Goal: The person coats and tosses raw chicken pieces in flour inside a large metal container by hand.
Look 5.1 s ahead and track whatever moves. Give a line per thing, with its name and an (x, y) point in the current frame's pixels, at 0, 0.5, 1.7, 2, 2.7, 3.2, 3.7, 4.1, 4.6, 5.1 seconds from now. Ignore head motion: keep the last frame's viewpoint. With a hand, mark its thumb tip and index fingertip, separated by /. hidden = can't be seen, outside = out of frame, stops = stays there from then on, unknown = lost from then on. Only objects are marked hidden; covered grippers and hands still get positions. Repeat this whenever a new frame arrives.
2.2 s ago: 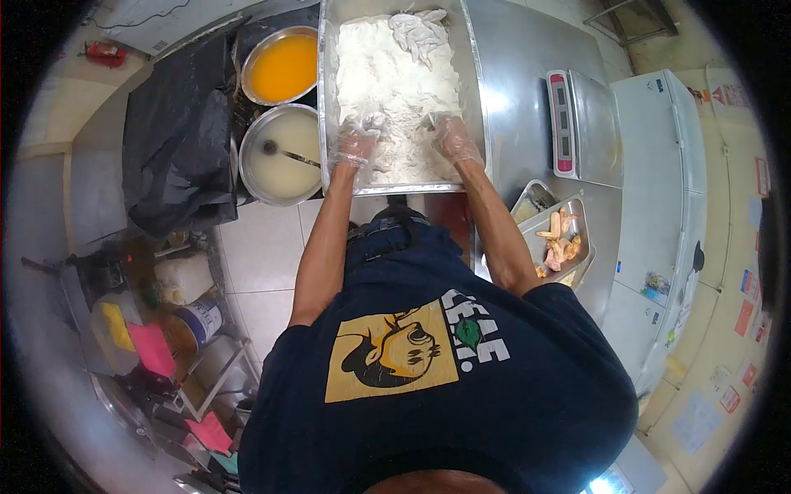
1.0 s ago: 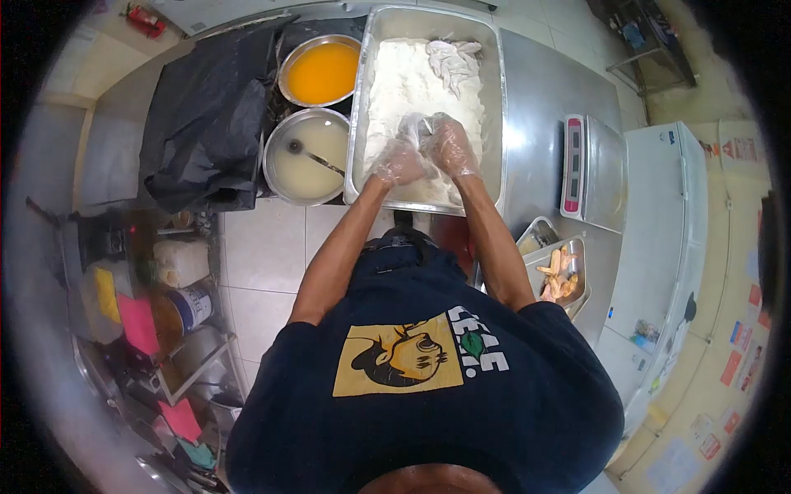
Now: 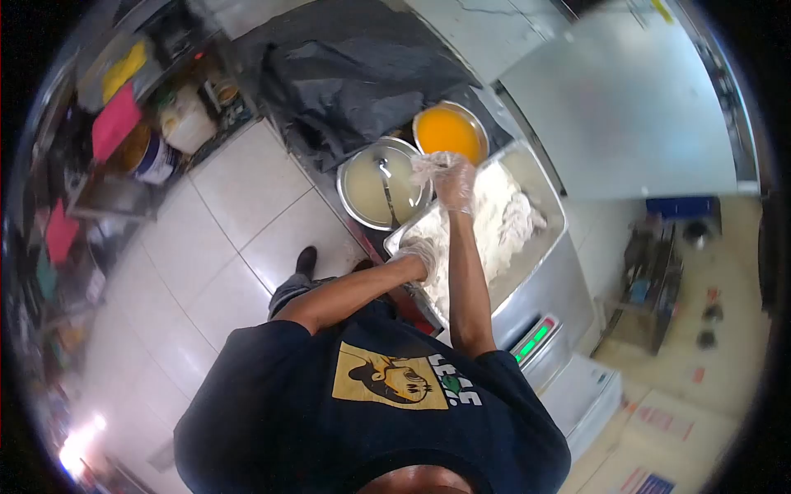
raw chicken wing pieces: (423, 168) (400, 172) (474, 193) (438, 216) stops
raw chicken wing pieces: hidden hidden hidden hidden hidden hidden (475, 265) (488, 268) (503, 242) (403, 175)
left hand: (417, 271)/(423, 264) (423, 267)/(425, 256) (426, 264)/(431, 254) (419, 269)/(425, 261) (445, 274)/(448, 261) (462, 254)/(459, 247) (466, 262)/(479, 252) (471, 284)/(484, 265) (456, 290)/(467, 268) (463, 285)/(471, 269)
right hand: (438, 166)/(434, 162) (403, 165)/(406, 164) (487, 186)/(488, 181) (463, 230)/(472, 218) (468, 279)/(471, 275) (473, 290)/(476, 289) (479, 284)/(490, 274) (489, 274)/(490, 271) (514, 252)/(519, 246) (411, 169)/(414, 167)

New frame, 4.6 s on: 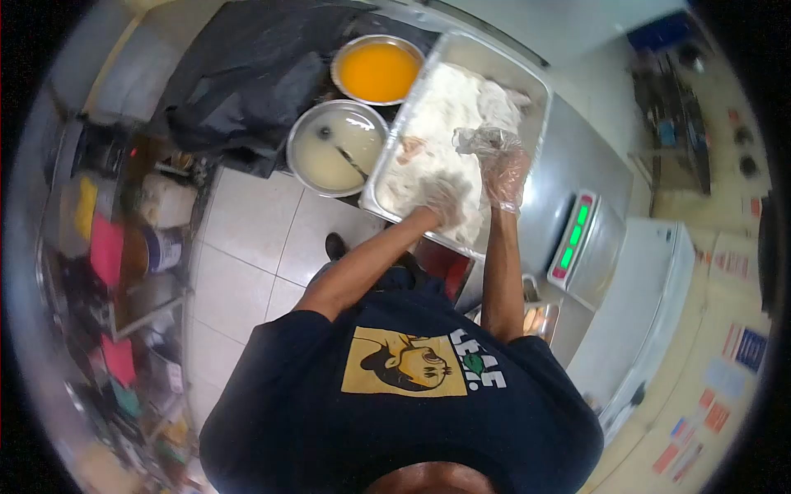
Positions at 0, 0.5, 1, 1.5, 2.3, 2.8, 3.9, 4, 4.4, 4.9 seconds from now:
raw chicken wing pieces: (470, 141) (348, 131) (349, 137) (426, 131) stops
raw chicken wing pieces: hidden hidden hidden hidden hidden hidden (463, 179) (477, 181) (487, 156) (350, 130)
left hand: (462, 211)/(463, 183) (468, 203)/(469, 183) (462, 202)/(463, 187) (462, 195)/(460, 184) (412, 194)/(412, 182) (428, 190)/(416, 182) (461, 203)/(457, 168) (467, 206)/(468, 170) (448, 197)/(449, 174) (452, 201)/(455, 193)
right hand: (485, 146)/(486, 137) (349, 122)/(350, 118) (354, 116)/(353, 110) (446, 123)/(444, 119) (476, 204)/(475, 201) (486, 198)/(490, 191) (479, 184)/(482, 182) (480, 179)/(481, 177) (486, 156)/(489, 153) (346, 121)/(345, 120)

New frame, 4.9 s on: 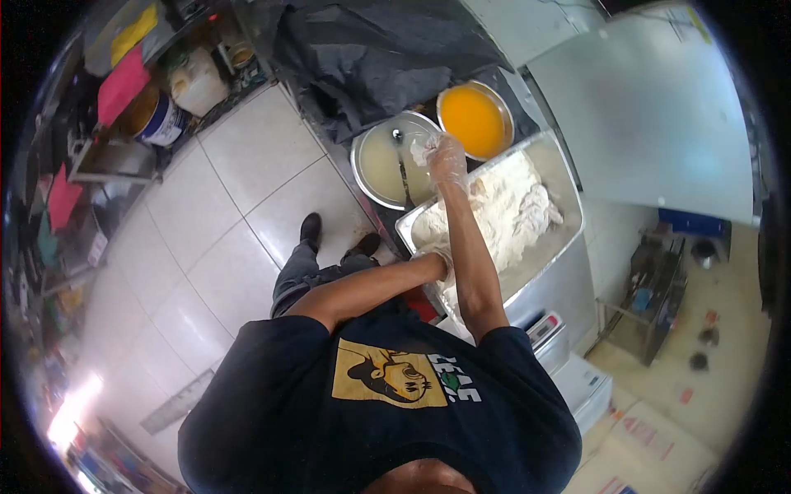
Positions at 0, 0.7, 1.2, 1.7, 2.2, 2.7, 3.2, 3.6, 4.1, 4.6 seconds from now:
raw chicken wing pieces: (421, 152) (418, 158) (497, 182) (471, 209) stops
raw chicken wing pieces: hidden hidden hidden hidden hidden hidden (464, 258) (494, 261) (491, 260) (503, 266)
left hand: (463, 266)/(467, 260) (466, 261)/(470, 252) (438, 265)/(439, 261) (434, 262)/(440, 244) (459, 273)/(468, 255) (464, 266)/(465, 257) (455, 262)/(456, 251) (490, 270)/(496, 261) (482, 264)/(498, 250) (480, 277)/(492, 252)
right hand: (432, 147)/(432, 145) (429, 151)/(432, 149) (516, 194)/(524, 188) (465, 261)/(478, 255) (469, 278)/(474, 272) (481, 278)/(483, 278) (478, 271)/(479, 270) (499, 282)/(510, 275) (496, 278)/(499, 277) (522, 273)/(509, 269)

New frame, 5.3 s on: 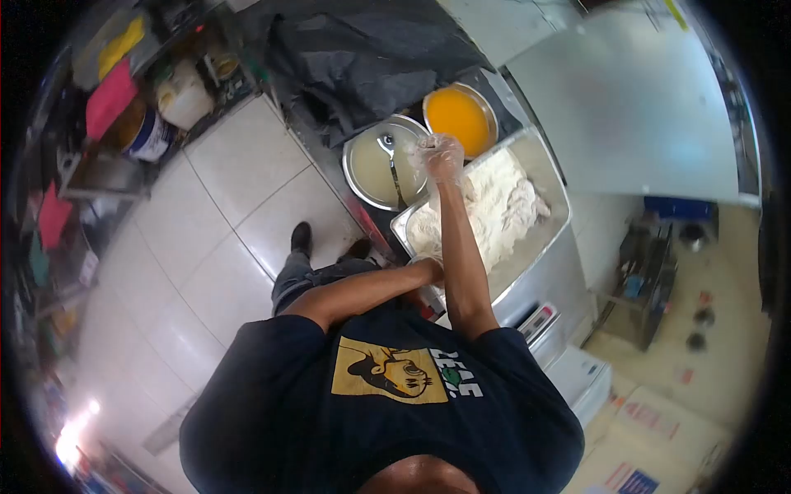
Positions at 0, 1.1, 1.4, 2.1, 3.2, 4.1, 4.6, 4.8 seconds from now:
raw chicken wing pieces: (419, 156) (472, 208) (451, 208) stops
left hand: (445, 285)/(442, 281) (443, 268)/(442, 264) (444, 274)/(443, 270) (443, 264)/(440, 258) (460, 258)/(456, 253) (455, 258)/(452, 249) (453, 258)/(450, 249) (457, 263)/(452, 249)
right hand: (425, 149)/(424, 145) (492, 205)/(492, 201) (464, 260)/(466, 259) (457, 278)/(458, 276) (466, 276)/(470, 275) (467, 269)/(470, 262) (460, 275)/(462, 273) (469, 281)/(469, 280)

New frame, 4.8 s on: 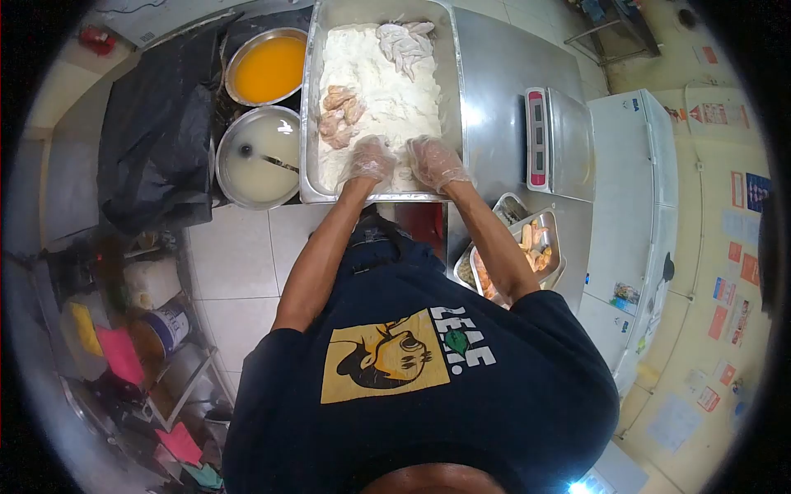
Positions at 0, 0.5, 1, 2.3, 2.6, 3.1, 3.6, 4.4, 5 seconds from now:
raw chicken wing pieces: hidden (400, 142) (421, 143) (269, 130) (272, 130) (341, 128) stops
left hand: (394, 156)/(379, 149) (406, 150)/(395, 146) (400, 141)/(398, 131) (418, 155)/(420, 148) (398, 166)/(394, 160) (398, 172)/(392, 164) (403, 180)/(394, 167) (398, 169)/(386, 170) (396, 160)/(389, 147)
right hand: (419, 157)/(420, 155) (411, 147)/(410, 142) (415, 147)/(420, 145) (258, 138)/(260, 132) (250, 129)/(257, 126) (374, 110)/(371, 100) (413, 164)/(415, 153) (422, 155)/(426, 154) (417, 155)/(423, 150)

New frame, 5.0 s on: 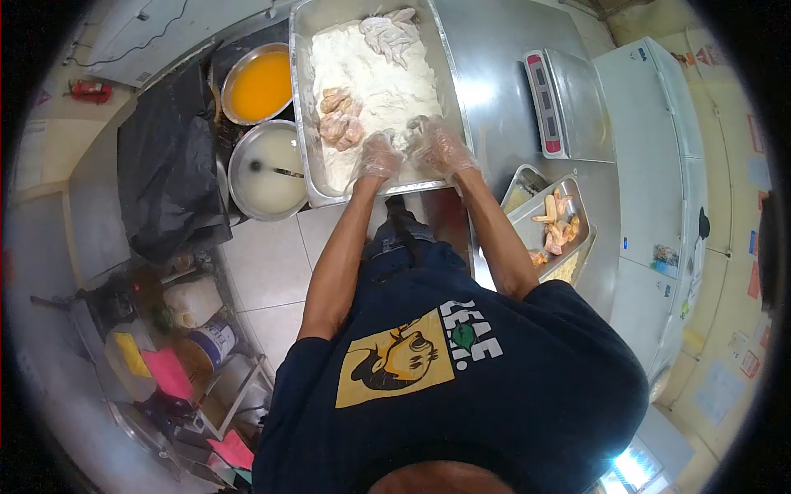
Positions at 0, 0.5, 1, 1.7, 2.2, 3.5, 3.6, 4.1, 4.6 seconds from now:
raw chicken wing pieces: (410, 133) (415, 135) (415, 134) (409, 126) (254, 149) (326, 109) (349, 124) (365, 135) hidden
left hand: (399, 150)/(391, 139) (399, 145)/(398, 132) (422, 143)/(396, 119) (418, 141)/(387, 114) (420, 156)/(418, 143) (378, 168)/(377, 167) (372, 164)/(369, 163) (385, 179)/(380, 175) (365, 129)/(347, 128)
right hand: (418, 142)/(424, 136) (423, 135)/(425, 131) (416, 134)/(422, 134) (407, 119)/(414, 121) (252, 144)/(251, 142) (322, 93)/(324, 90) (349, 102)/(349, 99) (392, 159)/(400, 131) (378, 110)/(378, 112)

